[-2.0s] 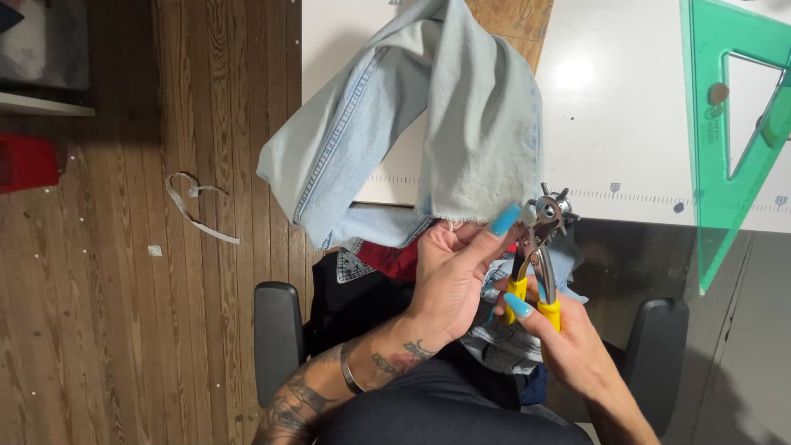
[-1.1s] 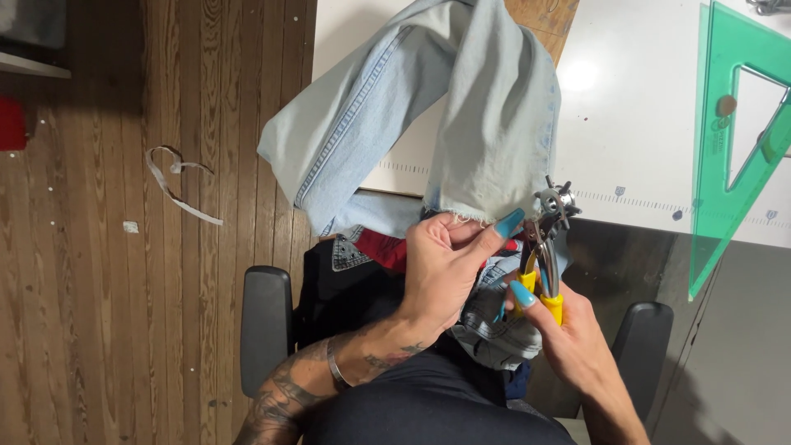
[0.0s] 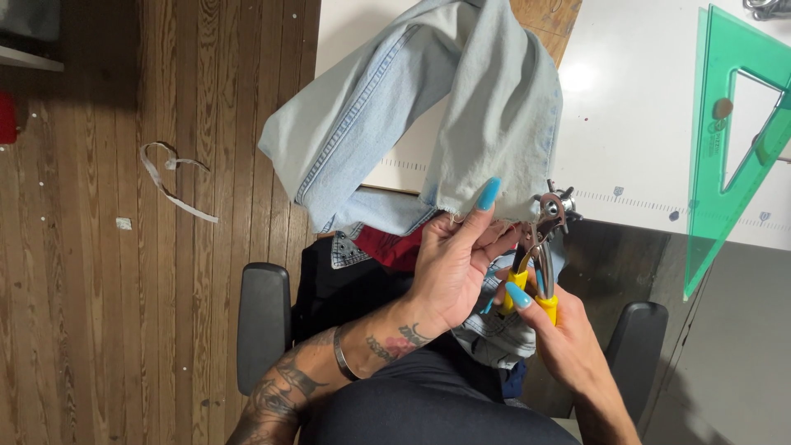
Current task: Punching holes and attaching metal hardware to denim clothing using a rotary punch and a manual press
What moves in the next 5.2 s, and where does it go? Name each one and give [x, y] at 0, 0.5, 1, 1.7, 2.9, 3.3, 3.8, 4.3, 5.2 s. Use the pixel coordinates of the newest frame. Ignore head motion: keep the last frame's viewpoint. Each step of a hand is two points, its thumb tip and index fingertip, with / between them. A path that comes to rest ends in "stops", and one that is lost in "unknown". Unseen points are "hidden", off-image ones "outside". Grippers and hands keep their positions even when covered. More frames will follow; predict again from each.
light blue denim piece with frayed edge: [447, 114] [450, 112] [449, 110] [458, 114] [455, 112] [479, 110] [500, 127] [513, 118] [518, 128]
rotary punch with yellow handles: [540, 250] [539, 247] [536, 247] [528, 244] [567, 260] [568, 300] [546, 298] [531, 278] [547, 292]
left hand: [488, 205]/[500, 188] [486, 209]/[497, 185] [488, 212]/[496, 192] [495, 206]/[506, 201] [467, 200]/[475, 199] [543, 182]/[535, 143] [559, 170]/[557, 158] [552, 189]/[516, 192] [537, 195]/[531, 173]
right hand: [516, 294]/[496, 302] [515, 289]/[497, 297] [502, 302]/[496, 290] [493, 290]/[499, 310] [528, 306]/[510, 312] [536, 359]/[504, 335] [520, 354]/[501, 337] [501, 328]/[482, 317] [510, 334]/[496, 321]

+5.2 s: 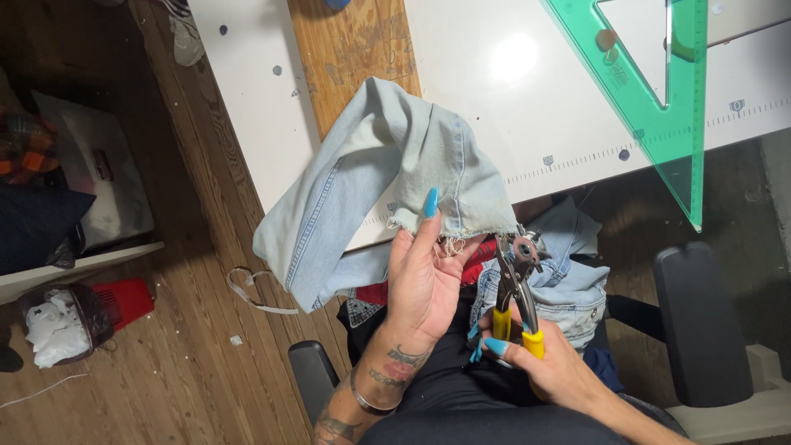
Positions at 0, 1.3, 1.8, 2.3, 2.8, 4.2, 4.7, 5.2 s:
light blue denim piece with frayed edge: [395, 171] [379, 171] [374, 172] [375, 173] [375, 172] [372, 174] [372, 174] [367, 185]
rotary punch with yellow handles: [517, 287] [508, 268] [505, 262] [505, 262] [504, 261] [507, 268] [538, 281] [619, 236]
left hand: [436, 215]/[433, 195] [430, 217]/[425, 228] [433, 220]/[428, 228] [432, 217]/[437, 203] [432, 215]/[433, 210] [522, 309]/[519, 274] [534, 305]/[512, 275] [459, 217]/[474, 198]
right hand: [490, 341]/[481, 331] [487, 325]/[477, 320] [491, 319]/[483, 330] [485, 315]/[488, 335] [485, 314]/[492, 330] [489, 331]/[510, 334] [507, 350]/[501, 338] [552, 320]/[543, 283]

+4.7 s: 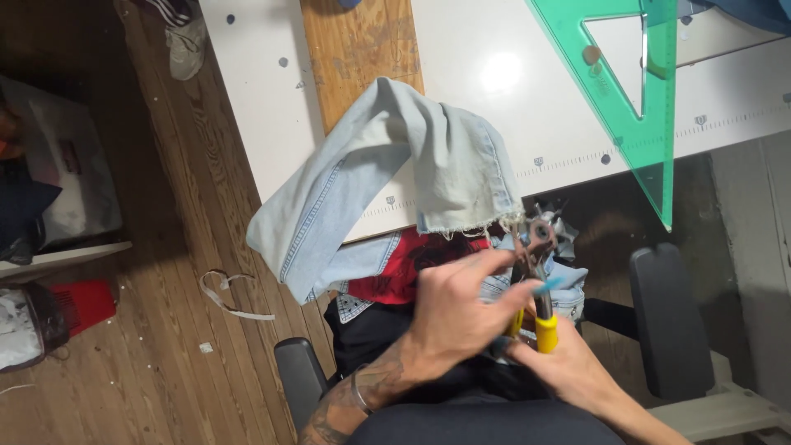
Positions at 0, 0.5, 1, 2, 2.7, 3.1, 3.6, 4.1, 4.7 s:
light blue denim piece with frayed edge: [386, 161] [378, 174] [336, 186] [309, 194] [340, 178] [349, 169] [359, 161] [353, 163] [344, 169]
rotary punch with yellow handles: [531, 274] [606, 231] [549, 171] [496, 51] [506, 78] [580, 115] [498, 272] [480, 246] [475, 244]
left hand: [539, 285]/[516, 260] [465, 208]/[481, 189] [394, 211]/[403, 196] [352, 250]/[356, 235] [392, 204]/[398, 208] [401, 210]/[396, 230] [403, 216]/[394, 235] [403, 214]/[404, 217] [397, 217]/[404, 221]
right hand: [502, 340]/[496, 330] [546, 310]/[536, 276] [460, 228]/[466, 206] [396, 167]/[425, 141] [431, 191]/[456, 150] [504, 214]/[511, 184] [488, 338]/[477, 328] [470, 316]/[457, 293] [469, 310]/[458, 298]

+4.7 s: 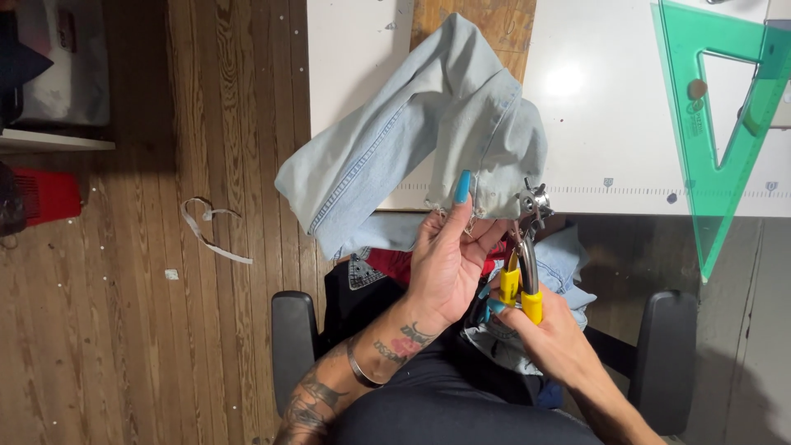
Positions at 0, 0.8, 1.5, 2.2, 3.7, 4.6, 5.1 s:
light blue denim piece with frayed edge: [426, 133] [425, 132] [425, 135] [439, 136] stops
rotary punch with yellow handles: [525, 247] [529, 250] [532, 255] [532, 250] [531, 288] [542, 267] [543, 270]
left hand: [466, 200]/[472, 205] [465, 201]/[480, 188] [467, 202]/[480, 194] [475, 202]/[488, 196] [509, 214]/[488, 182] [513, 218]/[501, 185] [511, 219]/[505, 186]
right hand: [504, 311]/[490, 296] [503, 306]/[486, 297] [508, 308]/[495, 295] [500, 296]/[509, 308] [516, 340]/[519, 348] [521, 320]/[507, 291] [514, 321]/[505, 293]

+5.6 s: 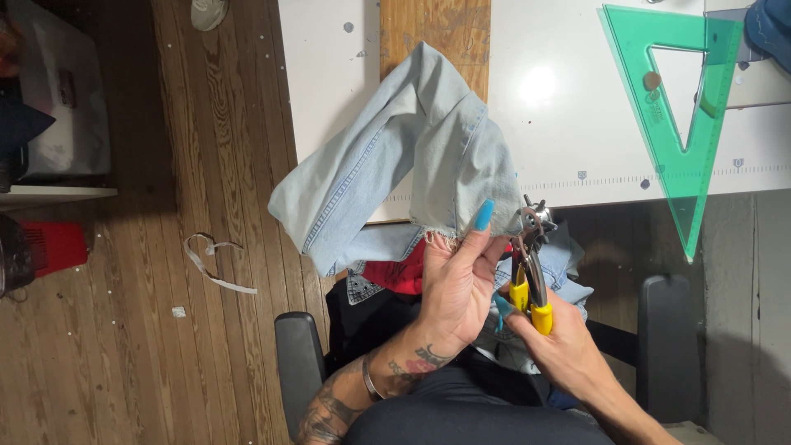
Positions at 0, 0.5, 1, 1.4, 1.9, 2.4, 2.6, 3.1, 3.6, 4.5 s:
light blue denim piece with frayed edge: [408, 155] [406, 151] [402, 155] [402, 155] [402, 155] [438, 170] [416, 179] [443, 185] [429, 198] [387, 324]
rotary punch with yellow handles: [530, 265] [539, 258] [536, 251] [543, 258] [538, 257] [784, 174] outside [784, 129] [786, 109] outside
left hand: [485, 223]/[480, 201] [486, 229]/[488, 213] [560, 288]/[532, 270] [564, 292]/[546, 270] [575, 292]/[534, 276] [506, 250]/[516, 183] [475, 247]/[480, 192] [530, 242]/[578, 204] [560, 214]/[586, 188] outside/[496, 404]
right hand: [512, 315]/[502, 296] [505, 305]/[520, 317] [492, 317]/[498, 317] [504, 330]/[502, 321] [514, 328]/[499, 306] [780, 242]/outside outside outside outside [528, 366]/[528, 358]

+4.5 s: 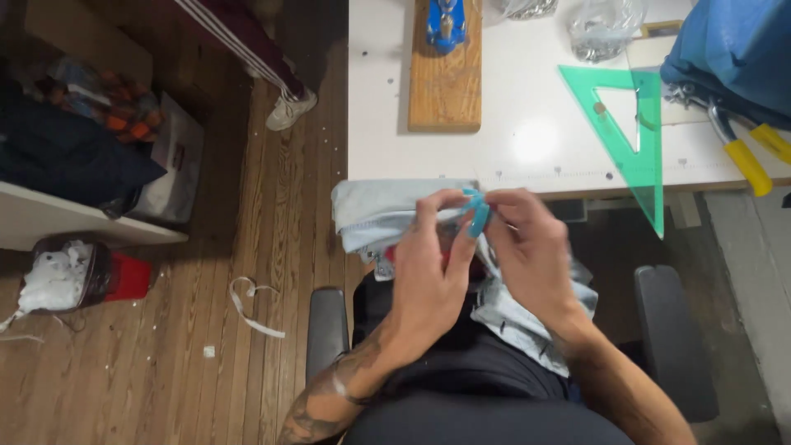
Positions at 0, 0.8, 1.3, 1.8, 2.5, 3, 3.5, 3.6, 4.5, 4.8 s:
light blue denim piece with frayed edge: [402, 216] [431, 217] [456, 251] [393, 271] [380, 245] [376, 249] [380, 259] [380, 262] [388, 257] [388, 263]
blue manual press on wooden base: [445, 40] [445, 40] [445, 40] [445, 40] [448, 37] [453, 66] stops
left hand: [476, 226]/[461, 190] [459, 247]/[463, 241] [468, 266]/[484, 248] [529, 328]/[527, 313] [460, 230]/[446, 243] [466, 229]/[453, 241] [475, 241]/[464, 253] [476, 244]/[463, 256] [479, 241]/[468, 251] [484, 249]/[475, 256]
right hand: [492, 211]/[489, 197] [529, 217]/[529, 211] [655, 291]/[657, 272] [596, 278]/[581, 301] [436, 35]/[455, 48] [527, 8]/[517, 15] outside outside [527, 79]/[532, 79] [505, 101]/[524, 98]

